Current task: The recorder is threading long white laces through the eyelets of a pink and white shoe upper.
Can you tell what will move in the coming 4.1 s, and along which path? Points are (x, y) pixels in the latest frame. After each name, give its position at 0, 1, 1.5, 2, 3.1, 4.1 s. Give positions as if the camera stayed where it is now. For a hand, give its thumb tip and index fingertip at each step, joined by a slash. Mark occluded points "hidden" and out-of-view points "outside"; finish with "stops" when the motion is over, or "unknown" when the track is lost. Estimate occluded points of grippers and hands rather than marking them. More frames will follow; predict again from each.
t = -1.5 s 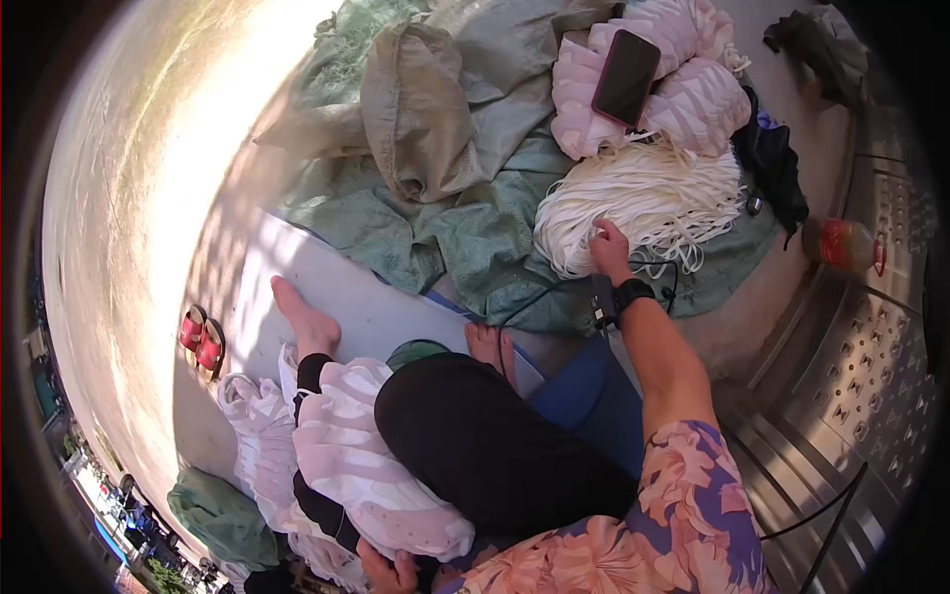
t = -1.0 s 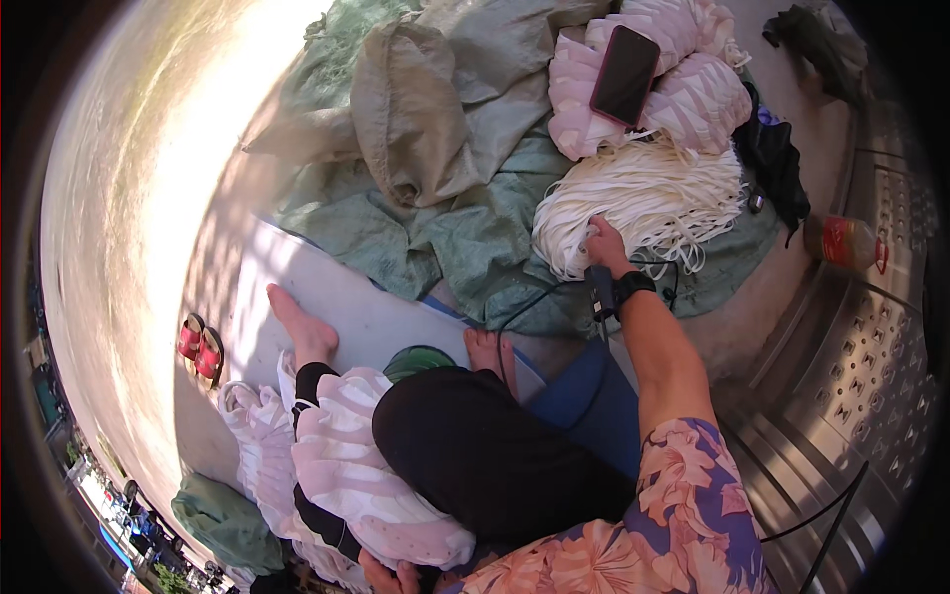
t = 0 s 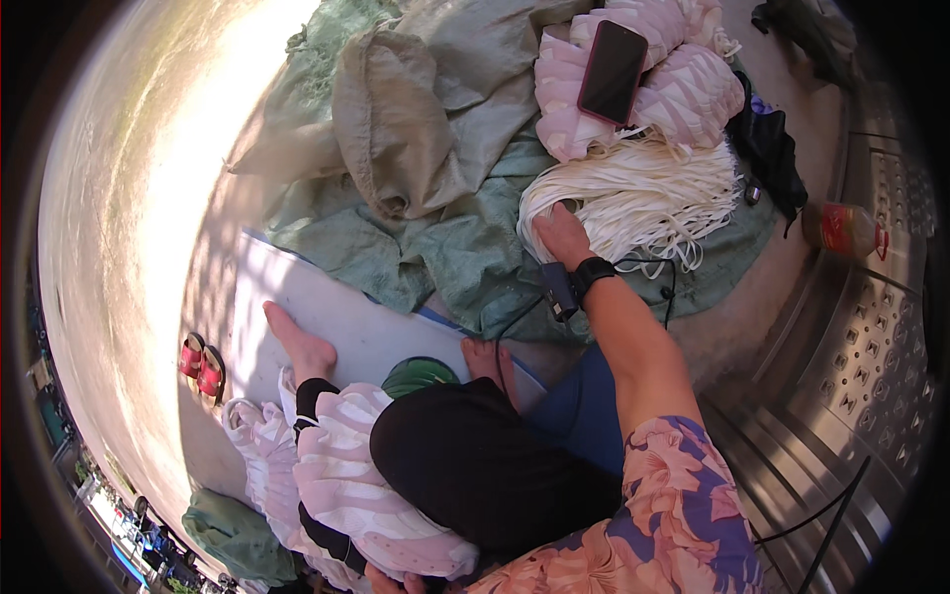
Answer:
large bundle of white laces: (623, 193) (624, 199) (627, 199) (626, 198) (650, 210) (785, 279)
left hand: (416, 574)/(377, 552) (415, 572)/(373, 551) (415, 574)/(375, 550) (416, 575)/(378, 553) (410, 568)/(373, 547) (510, 586)/(501, 577)
right hand: (539, 218)/(553, 210) (603, 267)/(596, 254) (569, 215)/(572, 207) (529, 226)/(569, 202) (626, 242)/(604, 245) (817, 290)/(792, 243)

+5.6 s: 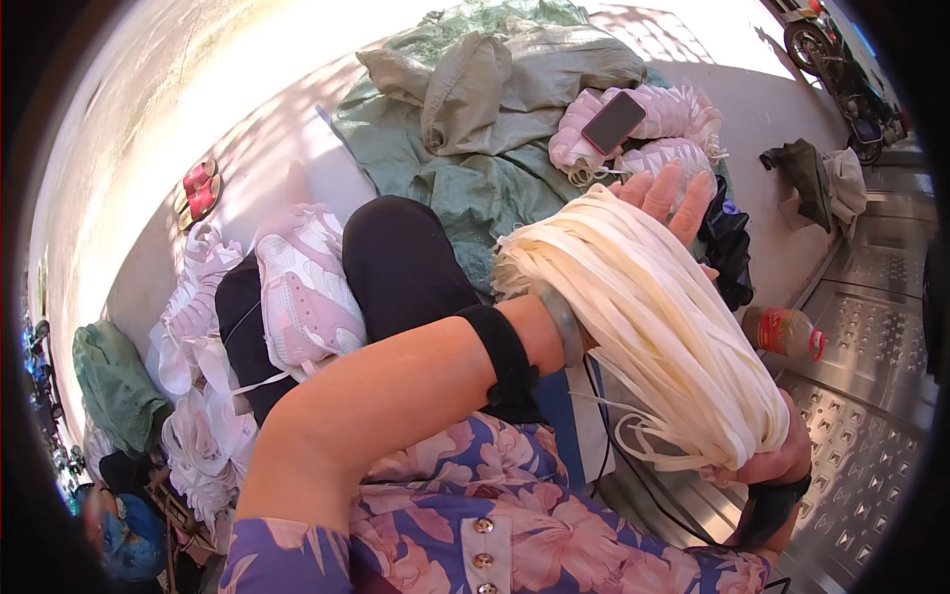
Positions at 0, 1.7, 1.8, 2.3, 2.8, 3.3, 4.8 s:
large bundle of white laces: (668, 319) (642, 482) (635, 417) (420, 373) (434, 382) (374, 444) (456, 385)
left hand: (694, 267)/(702, 185) (500, 536)/(581, 455) (473, 510)/(548, 428) (317, 477)/(349, 403) (297, 484)/(305, 448) (228, 478)/(235, 465) (302, 447)/(291, 451)

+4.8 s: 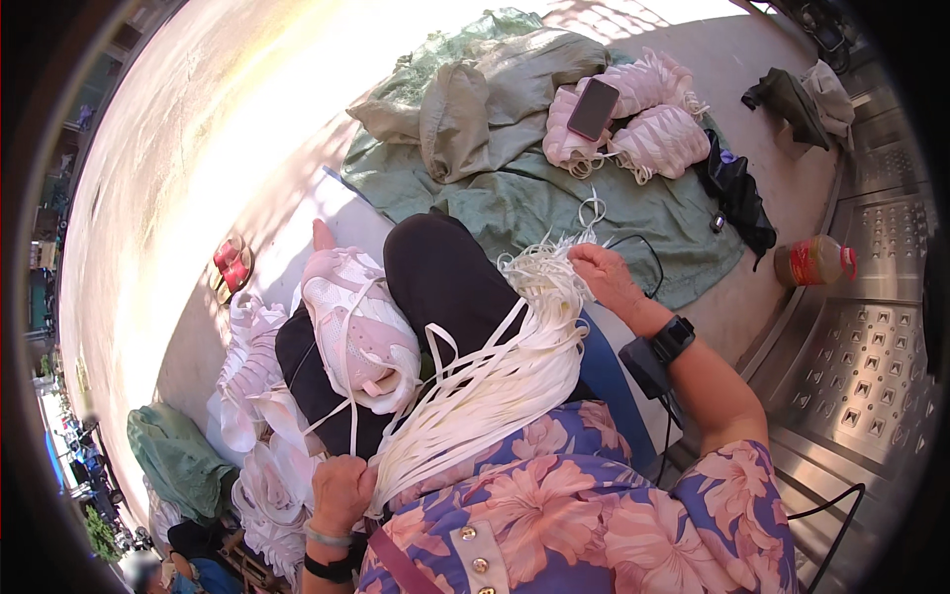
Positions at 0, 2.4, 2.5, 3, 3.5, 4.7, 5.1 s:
large bundle of white laces: (505, 379) (438, 417) stops
small bunch of white laces: (588, 220) hidden (698, 125) (550, 204) (516, 232) stops
single white shoelace: (353, 319) (353, 319) (353, 319) (353, 319) (491, 265) (446, 323) (291, 315)
left hand: (371, 471)/(361, 476) (371, 428)/(358, 421) (371, 427)/(358, 421) (366, 433)/(353, 425) (435, 337)/(436, 325) (359, 341)/(347, 341) (234, 218)/(249, 235)

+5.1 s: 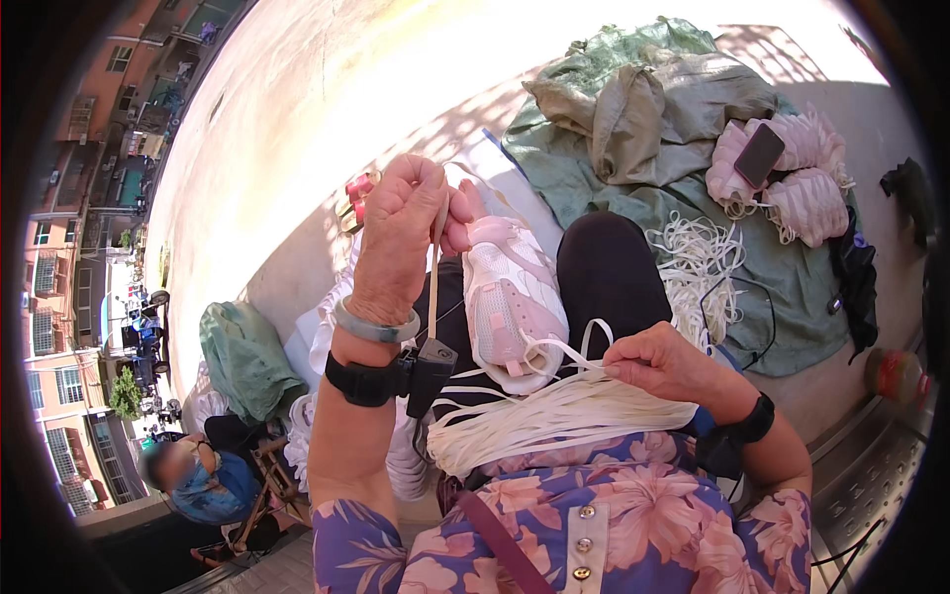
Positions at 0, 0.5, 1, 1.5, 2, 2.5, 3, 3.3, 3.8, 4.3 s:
single white shoelace: (436, 267) (449, 349) (442, 394) (408, 402) (520, 309) (556, 262) (506, 281) (513, 289) (495, 305) (540, 276)
left hand: (436, 163)/(447, 186) (475, 226)/(488, 250) (489, 289)/(490, 311) (447, 287)/(454, 301) (481, 310)/(472, 319) (459, 343)/(463, 351) (459, 335)/(455, 339) (504, 349)/(502, 346) (490, 351)/(490, 347) (490, 325)/(495, 329)
right hand: (611, 372)/(608, 369) (633, 431)/(635, 431) (606, 445)/(608, 443) (434, 516)/(420, 508) (506, 352)/(498, 324) (702, 142)/(717, 151) (565, 318)/(560, 280) (565, 339)/(553, 296) (524, 341)/(512, 300) (602, 218)/(614, 217)

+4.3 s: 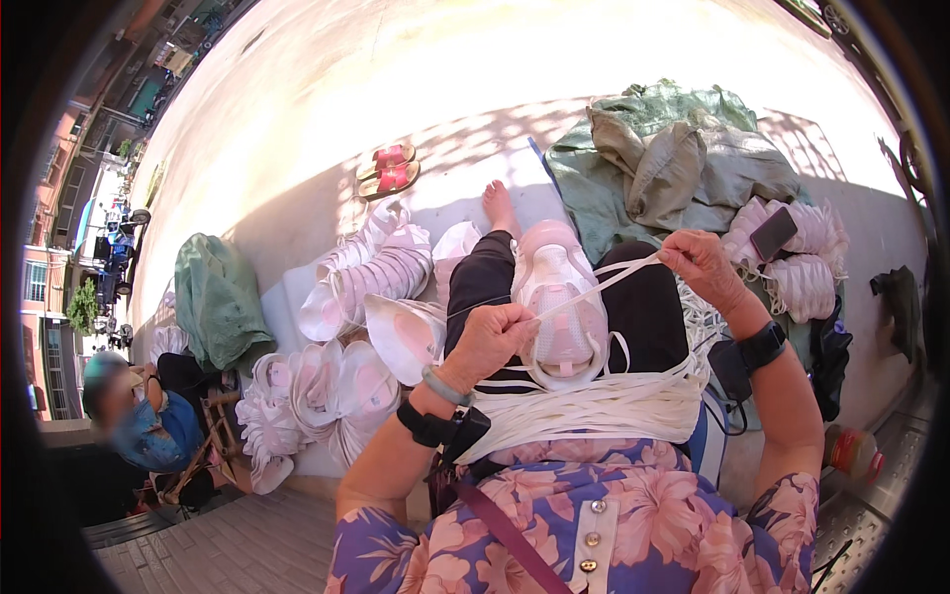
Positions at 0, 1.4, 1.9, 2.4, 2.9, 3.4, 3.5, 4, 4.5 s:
single white shoelace: (591, 288) (565, 288) (567, 289) (566, 287) (566, 286) (558, 290) stops
left hand: (534, 323)/(535, 329) (554, 297)/(542, 290) (553, 296)/(543, 287) (555, 295)/(544, 287) (558, 294)/(545, 287) (554, 297)/(545, 287) stops
right hand: (661, 252)/(669, 254) (587, 295)/(584, 293) (587, 292)/(591, 295) (588, 286)/(592, 292) (589, 286)/(592, 289) (574, 290)/(580, 289) (581, 291)/(587, 291) (580, 288)/(580, 288) (573, 289)/(569, 289)

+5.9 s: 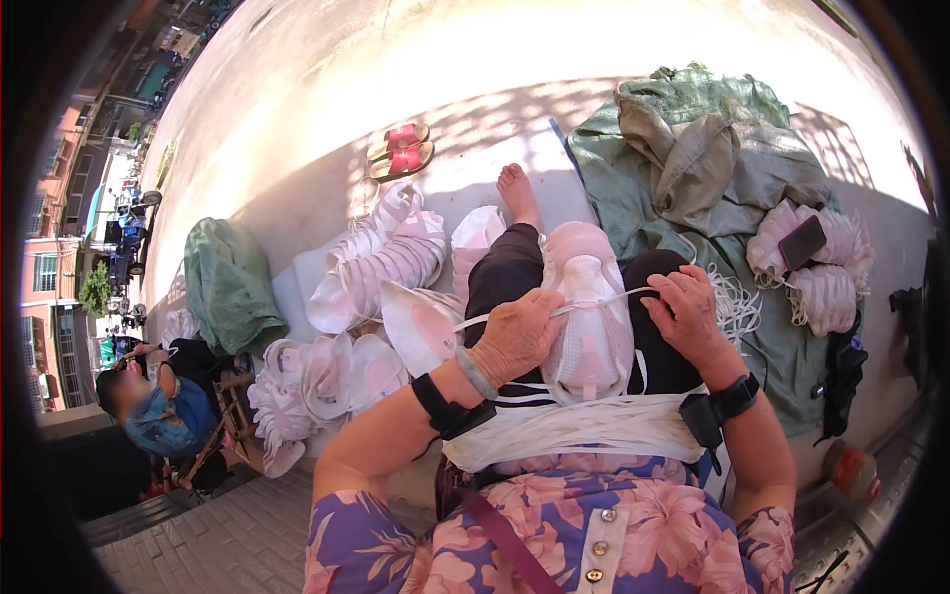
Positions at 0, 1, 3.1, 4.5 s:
left hand: (563, 317)/(561, 303) (343, 328)/(336, 326) (378, 340)/(369, 351) (554, 301)/(555, 310)
right hand: (651, 295)/(654, 284) (807, 317)/(816, 291) (796, 319)/(790, 338) (619, 303)/(621, 302)

